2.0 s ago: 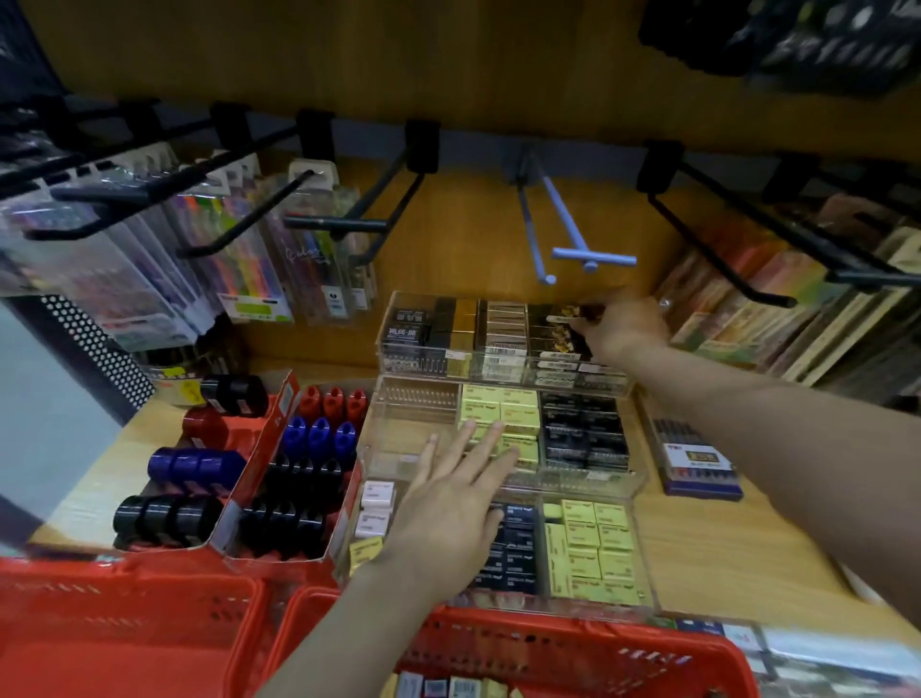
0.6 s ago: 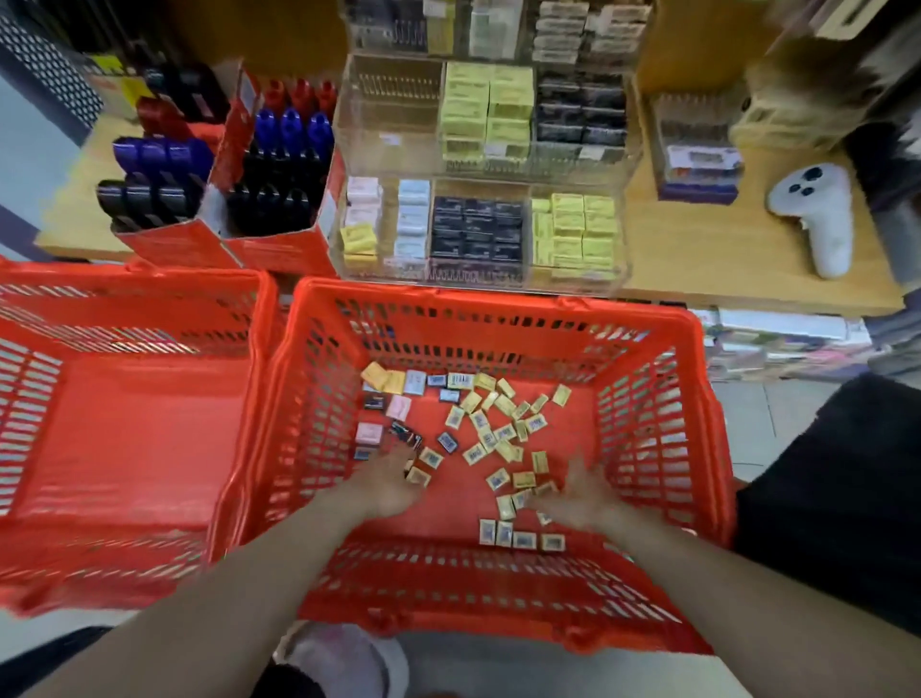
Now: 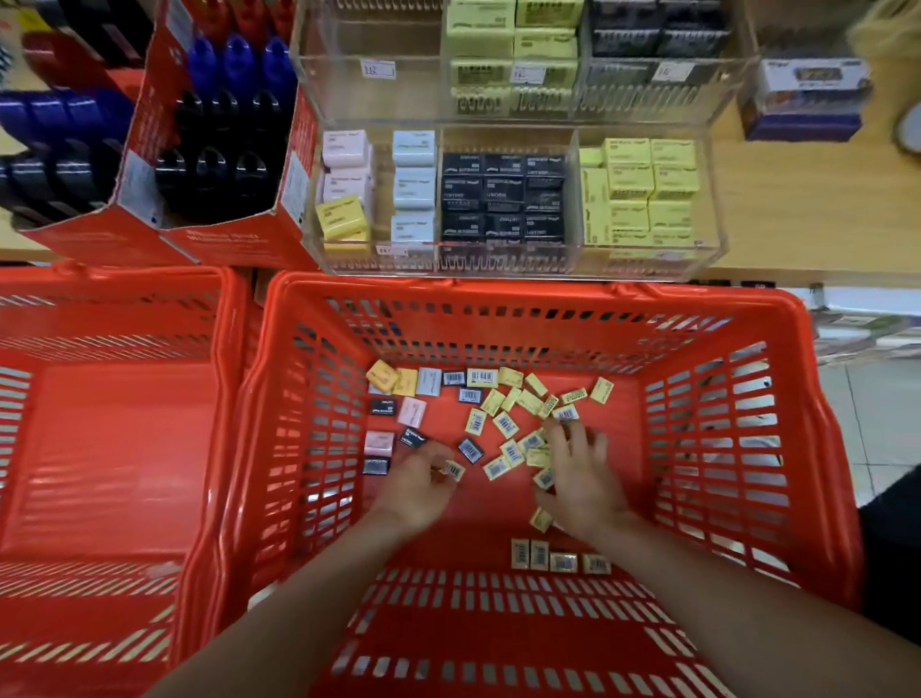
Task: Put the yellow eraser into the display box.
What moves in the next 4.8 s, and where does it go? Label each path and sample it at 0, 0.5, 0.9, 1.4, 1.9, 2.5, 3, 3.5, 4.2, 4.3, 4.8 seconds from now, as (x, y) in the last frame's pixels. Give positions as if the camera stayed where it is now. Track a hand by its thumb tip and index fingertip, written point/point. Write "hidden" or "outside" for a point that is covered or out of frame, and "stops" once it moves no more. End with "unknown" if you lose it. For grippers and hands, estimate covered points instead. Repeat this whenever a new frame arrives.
handful of yellow erasers: (450, 471) (457, 472) (492, 465) (428, 462) (417, 455) (445, 505) (609, 271) (597, 304) (546, 286) (541, 291) (541, 303)
small bunch of yellow erasers: hidden hidden hidden (536, 430) (511, 435) (790, 304) (744, 197) (725, 236) (644, 217) (640, 215) (732, 239)
left hand: (446, 475)/(456, 460) (478, 472)/(488, 466) (492, 428)/(515, 444) (453, 456)/(452, 447) (443, 452)/(443, 438) (587, 380)/(606, 310) (764, 49)/(736, 146) (703, 177)/(692, 240) (602, 190)/(617, 243) (606, 195)/(622, 246) (630, 189)/(647, 217)
right hand: (527, 486)/(546, 414) (531, 486)/(514, 446) (496, 479)/(494, 449) (510, 533)/(512, 447) (502, 455)/(504, 430) (863, 143)/(667, 286) (829, 89)/(749, 111) (729, 274)/(739, 191) (649, 209)/(659, 177) (644, 207)/(655, 176) (742, 206)/(698, 164)

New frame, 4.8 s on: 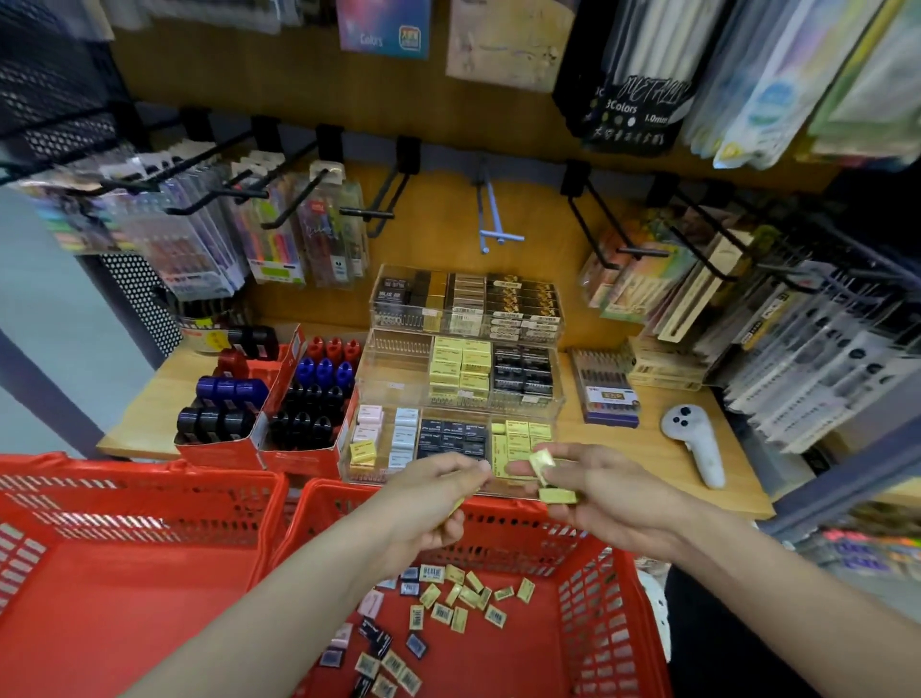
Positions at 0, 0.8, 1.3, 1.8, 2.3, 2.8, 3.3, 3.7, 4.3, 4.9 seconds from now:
handful of yellow erasers: (458, 502) (479, 495) (474, 455) (488, 464) (509, 498) (494, 456) (465, 464) (463, 471) (483, 497) (478, 485)
small bunch of yellow erasers: (550, 479) (551, 462) (559, 450) (544, 463) (592, 492) (571, 461) (554, 456) (551, 458) hidden hidden
left hand: (490, 462)/(497, 472) (518, 449)/(524, 469) (513, 450)/(525, 440) (524, 446)/(535, 457) (543, 488)/(544, 506) (530, 451)/(533, 468) (490, 425)/(498, 441) (490, 432)/(497, 449) (520, 453)/(534, 474) (510, 442)/(516, 454)
right hand: (534, 469)/(525, 449) (522, 477)/(537, 424) (540, 455)/(540, 421) (529, 478)/(521, 432) (542, 503)/(520, 465) (534, 472)/(534, 440) (547, 463)/(558, 446) (541, 466)/(553, 440) (550, 433)/(533, 396) (532, 463)/(525, 429)

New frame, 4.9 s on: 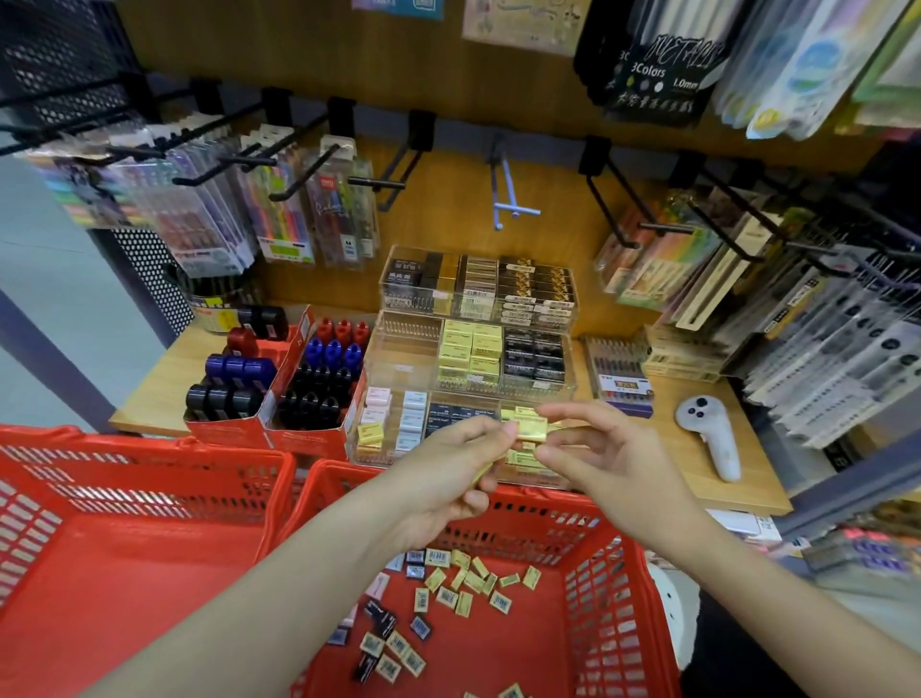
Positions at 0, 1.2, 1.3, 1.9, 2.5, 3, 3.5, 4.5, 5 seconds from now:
handful of yellow erasers: (485, 469) (471, 457) (474, 461) (480, 454) (488, 434) (464, 434) (460, 429) (476, 439) (479, 430)
yellow eraser: (530, 427) (514, 443) (508, 440) (574, 451) hidden hidden hidden hidden hidden
left hand: (519, 427)/(524, 440) (494, 414)/(516, 434) (504, 424)/(521, 434) (493, 441)/(511, 411) (510, 442)/(510, 398) (484, 434)/(483, 386) (495, 434)/(495, 401) (498, 456)/(504, 392) (493, 449)/(483, 412)
right hand: (540, 447)/(534, 414) (514, 426)/(507, 408) (494, 448)/(492, 412) (573, 459)/(578, 439) (528, 415)/(526, 417) (552, 420)/(546, 419) (542, 413)/(544, 411) (494, 439)/(500, 413) (571, 416)/(581, 401)

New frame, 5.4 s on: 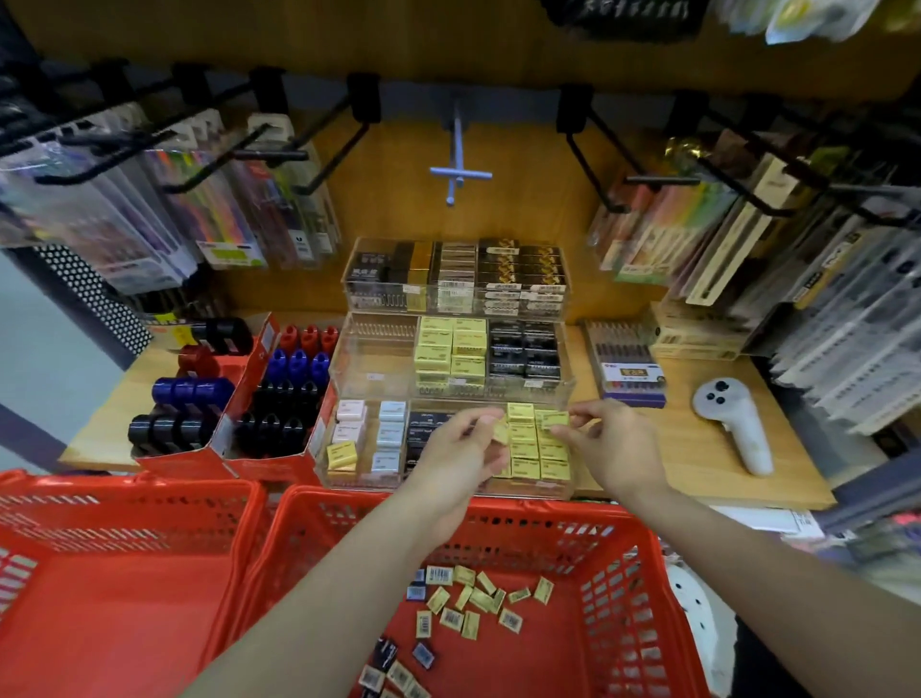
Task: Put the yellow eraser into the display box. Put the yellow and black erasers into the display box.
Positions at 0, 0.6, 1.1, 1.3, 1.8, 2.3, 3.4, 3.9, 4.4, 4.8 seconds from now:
handful of yellow erasers: (499, 430) (501, 412) (513, 415) (501, 420) (501, 436) (502, 420) hidden hidden hidden hidden
handful of yellow and black erasers: hidden hidden hidden hidden hidden hidden (389, 648) (395, 646) (390, 638) (397, 614)
small bunch of yellow erasers: hidden hidden hidden hidden hidden hidden (474, 598) (472, 622) (480, 636) (481, 594)
left hand: (487, 421)/(509, 416) (507, 407)/(511, 403) (518, 413)/(512, 406) (502, 427)/(502, 404) (504, 451)/(508, 433) (439, 641)/(447, 641) (399, 693)/(402, 611) outside/(415, 631) (407, 654)/(405, 637) (424, 554)/(432, 583)
right hand: (549, 424)/(564, 408) (550, 418)/(556, 412) (520, 429)/(518, 404) (535, 430)/(536, 409) (525, 434)/(527, 417) (538, 647)/(537, 612) (438, 685)/(450, 592) (447, 678)/(448, 617) (468, 670)/(464, 628) (470, 650)/(468, 596)

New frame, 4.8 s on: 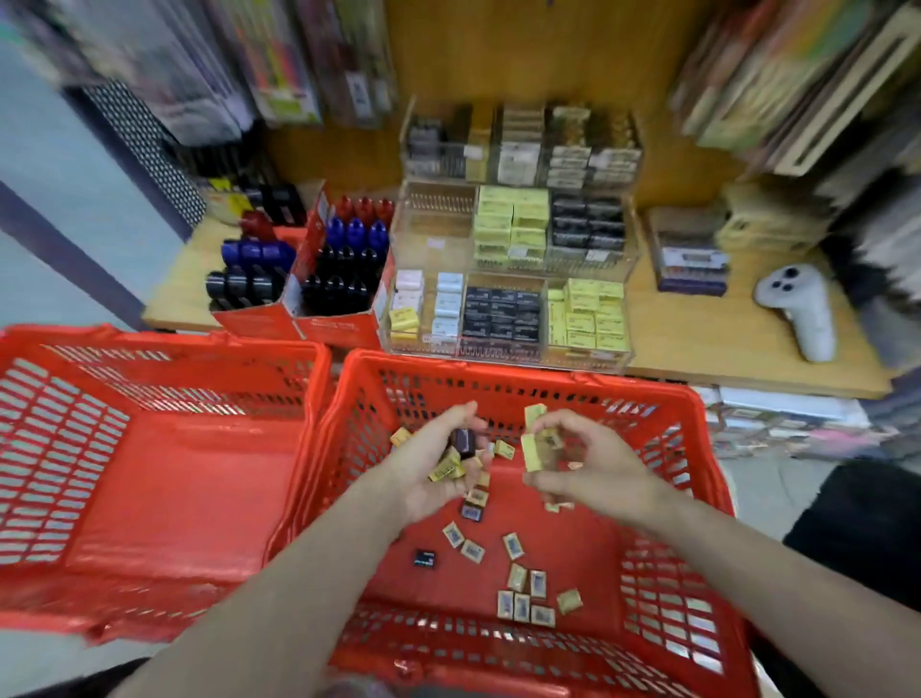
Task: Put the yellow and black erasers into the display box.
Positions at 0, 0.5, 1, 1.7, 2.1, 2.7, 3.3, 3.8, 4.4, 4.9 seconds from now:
handful of yellow and black erasers: (456, 455) (531, 368) (543, 341) (516, 291) (549, 297) (569, 298) (563, 299) (539, 289) (534, 294) (559, 300)
small bunch of yellow erasers: (537, 440) (552, 373) hidden hidden hidden hidden hidden hidden hidden hidden
yellow eraser: hidden hidden hidden (644, 255) (637, 261) (639, 268) (645, 303) (616, 308) (613, 302) hidden
left hand: (481, 406)/(489, 432) (530, 278)/(605, 336) (574, 243)/(608, 270) (598, 252)/(588, 261) (613, 256)/(616, 266) (626, 253)/(626, 290) (627, 280)/(619, 310) (582, 277)/(585, 288) (581, 288)/(585, 287) (604, 320)/(593, 295)
right hand: (525, 483)/(526, 438) (533, 440)/(489, 356) (535, 308)/(561, 266) (656, 267)/(648, 236) (629, 287)/(642, 239) (615, 291)/(628, 238) (653, 316)/(646, 276) (611, 313)/(620, 293) (609, 310)/(624, 294) (578, 304)/(578, 288)

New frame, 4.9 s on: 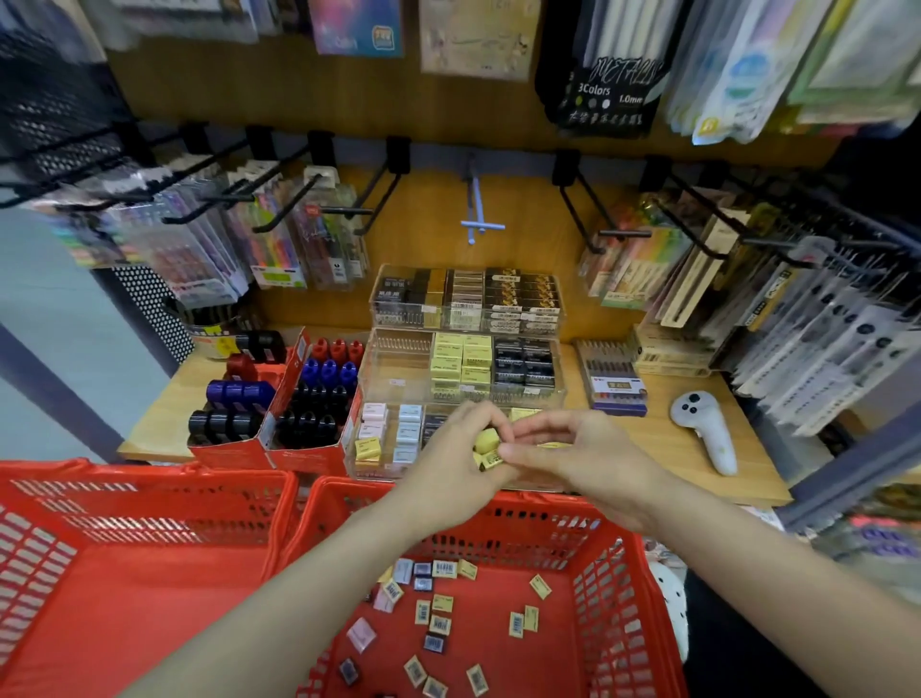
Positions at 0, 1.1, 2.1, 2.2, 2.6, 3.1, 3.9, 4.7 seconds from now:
handful of yellow and black erasers: (488, 448) (457, 429) (436, 439) (435, 440) (453, 459) (476, 487) (441, 431) (446, 431)
yellow eraser: hidden (514, 432) (503, 434) (504, 435) (501, 448) hidden hidden hidden
left hand: (525, 462)/(512, 445) (491, 407)/(488, 429) (469, 407)/(466, 430) (468, 410)/(464, 433) (452, 390)/(487, 432) (515, 424)/(516, 447) (472, 441)/(468, 400) (477, 446)/(472, 402)
right hand: (500, 453)/(503, 437) (509, 444)/(516, 406) (497, 441)/(506, 416) (499, 441)/(507, 418) (487, 417)/(482, 403) (486, 447)/(486, 435) (497, 448)/(512, 453) (496, 447)/(518, 432)

